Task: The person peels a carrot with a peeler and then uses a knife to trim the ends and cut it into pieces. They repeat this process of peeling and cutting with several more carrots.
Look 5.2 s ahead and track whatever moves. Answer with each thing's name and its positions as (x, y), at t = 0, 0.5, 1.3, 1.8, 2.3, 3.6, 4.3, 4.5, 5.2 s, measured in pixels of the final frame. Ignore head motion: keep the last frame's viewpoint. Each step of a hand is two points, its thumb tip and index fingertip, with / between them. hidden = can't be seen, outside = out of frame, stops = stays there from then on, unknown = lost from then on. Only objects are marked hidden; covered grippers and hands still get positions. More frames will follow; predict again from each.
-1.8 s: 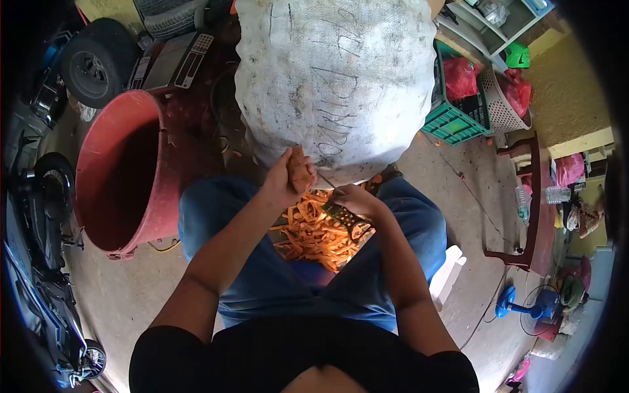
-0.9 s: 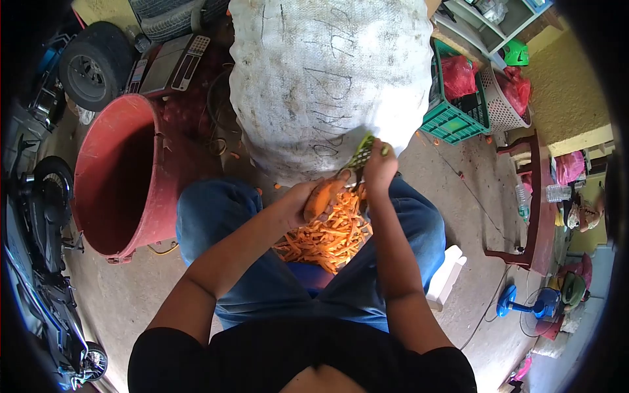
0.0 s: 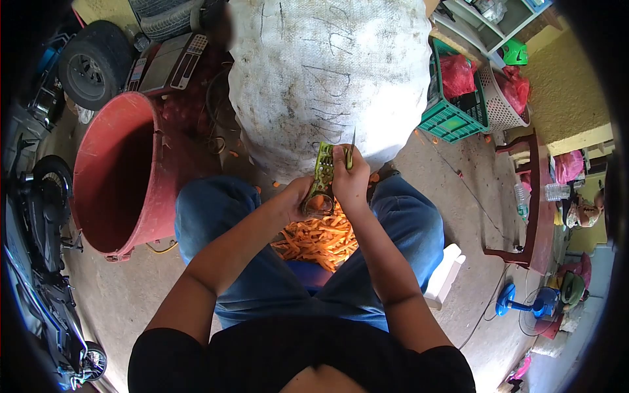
green peeler with grater: (322, 177) (368, 158) (320, 177) (321, 176) (372, 152) (332, 169) (348, 161) (361, 160) (350, 159)
small green-handled knife: (351, 150) (396, 146) (353, 155) (348, 154) (402, 142) (361, 157) (385, 145) (398, 148) (378, 148)
left hand: (325, 177)/(331, 187) (327, 186)/(339, 202) (321, 172)/(332, 180) (319, 172)/(331, 180) (324, 174)/(335, 197) (318, 172)/(333, 182) (322, 175)/(334, 186) (318, 172)/(331, 184) (327, 184)/(340, 197)
right hand: (336, 147)/(338, 154) (386, 138)/(383, 144) (336, 149)/(335, 151) (337, 148)/(340, 151) (393, 133)/(391, 138) (351, 144)/(348, 149) (370, 140)/(363, 145) (382, 140)/(373, 147) (368, 137)/(362, 146)

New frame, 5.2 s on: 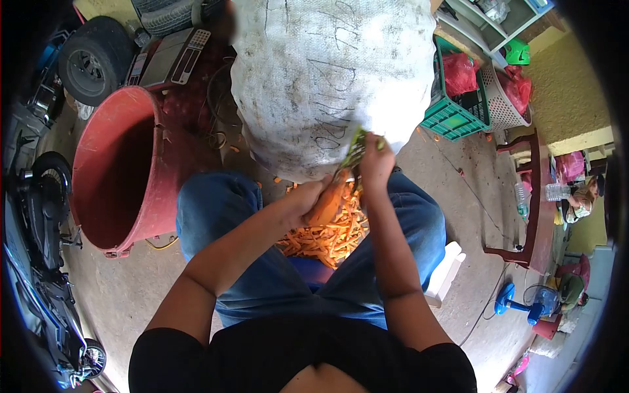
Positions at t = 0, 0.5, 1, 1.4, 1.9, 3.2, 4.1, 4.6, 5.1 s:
small orange carrot: (329, 198) (318, 192) (320, 189) (334, 205) (326, 192) (328, 190) (329, 196) (322, 189) (322, 197)
green peeler with grater: (354, 154) (341, 163) (332, 170) (370, 150) (385, 149) (388, 148) (375, 146) (349, 158) (344, 158)
small green-handled knife: (382, 143) (380, 143) (367, 150) (400, 140) (422, 137) (425, 142) (406, 140) (390, 141) (377, 144)
left hand: (331, 180)/(344, 192) (329, 166)/(341, 179) (323, 167)/(335, 169) (334, 177)/(351, 190) (330, 169)/(339, 182) (330, 172)/(341, 185) (330, 178)/(346, 190) (324, 166)/(338, 178) (320, 169)/(336, 182)
right hand: (372, 133)/(366, 142) (364, 137)/(357, 143) (352, 143)/(347, 148) (389, 130)/(384, 136) (408, 128)/(397, 136) (412, 131)/(402, 135) (399, 130)/(394, 133) (371, 137)/(361, 143) (365, 139)/(360, 145)

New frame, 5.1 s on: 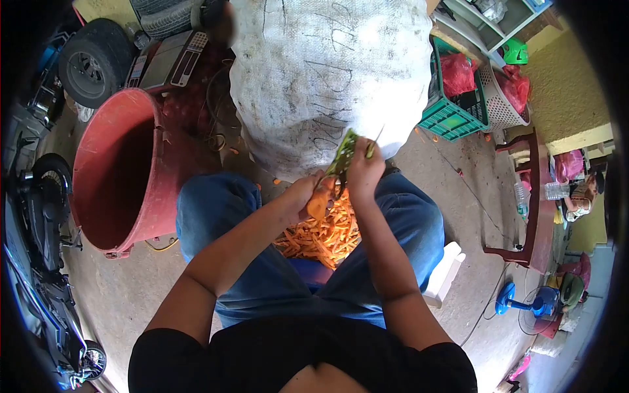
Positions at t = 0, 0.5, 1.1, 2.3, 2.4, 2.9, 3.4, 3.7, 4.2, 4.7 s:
small orange carrot: (320, 197) (322, 188) (325, 193) (344, 213) (339, 202) (336, 172) (321, 161) (322, 170) (333, 216) (181, 165)
green peeler with grater: (342, 158) (365, 153) (367, 149) (362, 204) (354, 214) (344, 191) (335, 190) (338, 192) (337, 191) (331, 211)
small green-handled knife: (374, 144) (405, 140) (398, 142) (362, 174) (363, 171) (364, 154) (335, 172) (332, 177) (338, 174) (318, 189)
left hand: (318, 169)/(334, 182) (324, 170)/(331, 188) (322, 171)/(335, 189) (346, 229)/(348, 212) (344, 216)/(349, 198) (326, 184)/(327, 167) (323, 182)/(324, 170) (322, 191)/(323, 181) (334, 233)/(328, 223) (184, 177)/(174, 159)
right hand: (362, 139)/(358, 145) (389, 133)/(379, 141) (389, 133)/(383, 138) (354, 177)/(358, 176) (340, 184)/(340, 180) (351, 161)/(347, 159) (339, 177)/(341, 169) (339, 181)/(343, 170) (334, 174)/(340, 175) (320, 195)/(326, 191)

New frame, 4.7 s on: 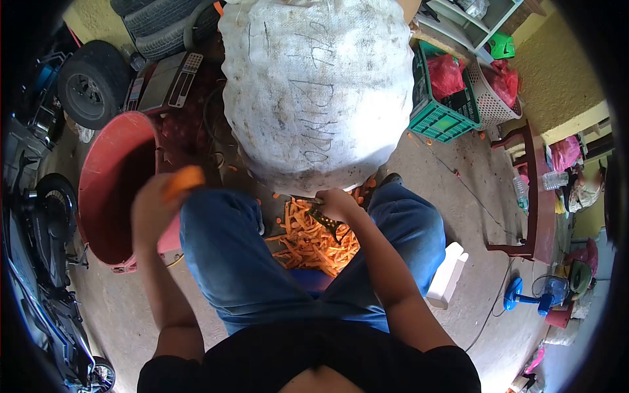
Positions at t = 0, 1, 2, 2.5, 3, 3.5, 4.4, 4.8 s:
large orange carrot: hidden hidden outside (288, 165) (309, 185) (312, 215) (324, 214) (305, 207)
green peeler with grater: (326, 220) (330, 216) (332, 211) (356, 205) (357, 167) (333, 173) (383, 163) (312, 189)
small green-handled knife: (313, 199) (314, 194) (316, 189) (349, 170) (393, 147) (361, 159) (412, 157) (347, 161)
left hand: (185, 194)/(175, 178) outside outside (256, 167)/(294, 171) (304, 171)/(325, 184) (312, 189)/(327, 203) (315, 197)/(328, 212) (306, 179)/(323, 186)
right hand: (315, 206)/(320, 201) (320, 201)/(324, 197) (320, 195)/(325, 191) (346, 189)/(346, 188) (377, 140)/(367, 141) (351, 151)/(351, 158) (405, 148)/(397, 155) (329, 159)/(327, 163)

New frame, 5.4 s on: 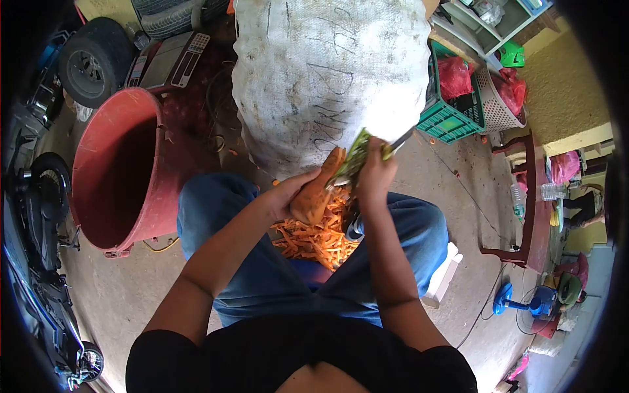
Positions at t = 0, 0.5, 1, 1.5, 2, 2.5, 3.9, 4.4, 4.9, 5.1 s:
large orange carrot: (317, 190) (327, 214) (314, 200) (316, 188) (328, 204) (314, 200) (312, 201) (327, 213) (315, 192) (313, 200)
green peeler with grater: (352, 160) (386, 154) (323, 178) (345, 159) (388, 154) (325, 177) (322, 179) (373, 152) (336, 165) (322, 177)
small green-handled knife: (395, 145) (414, 147) (351, 157) (382, 146) (418, 148) (354, 159) (360, 153) (401, 141) (379, 147) (360, 152)
left hand: (316, 170)/(332, 189) (324, 198)/(331, 214) (315, 170)/(328, 185) (312, 174)/(323, 188) (325, 191)/(333, 206) (313, 171)/(328, 181) (316, 171)/(330, 180) (325, 193)/(333, 202) (317, 172)/(328, 182) (312, 168)/(327, 178)
right hand: (375, 139)/(366, 146) (407, 138)/(401, 146) (341, 149)/(340, 155) (363, 142)/(358, 149) (410, 140)/(403, 146) (346, 149)/(345, 155) (336, 153)/(341, 154) (391, 133)/(391, 139) (357, 142)/(352, 145) (340, 149)/(339, 150)

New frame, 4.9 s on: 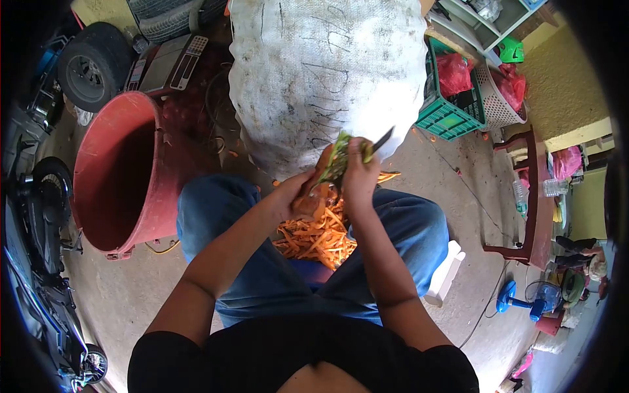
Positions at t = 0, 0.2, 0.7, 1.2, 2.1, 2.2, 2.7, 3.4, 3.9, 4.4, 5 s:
large orange carrot: (313, 192) (311, 200) (312, 192) (322, 194) (312, 200) (312, 200) (313, 200) (325, 202) (323, 193) (311, 178) (318, 178)
green peeler with grater: (333, 164) (319, 176) (323, 172) (376, 151) (325, 172) (325, 172) (325, 173) (373, 149) (395, 154) (381, 173) (339, 174)
small green-handled knife: (376, 145) (357, 150) (351, 150) (414, 141) (364, 147) (365, 148) (361, 151) (402, 142) (430, 146) (422, 155) (378, 153)
left hand: (315, 172)/(326, 182) (310, 168)/(325, 177) (312, 165)/(326, 172) (318, 177)/(328, 190) (312, 170)/(325, 178) (313, 169)/(324, 180) (311, 171)/(324, 179) (320, 185)/(332, 198) (316, 200)/(319, 198) (318, 190)/(312, 170) (320, 165)/(335, 172)
right hand: (353, 140)/(349, 144) (337, 147)/(336, 149) (338, 142)/(339, 149) (401, 133)/(392, 137) (345, 145)/(338, 150) (345, 146)/(338, 150) (344, 147)/(342, 152) (394, 131)/(391, 137) (422, 136)/(416, 136) (403, 148)/(398, 150) (359, 150)/(350, 152)

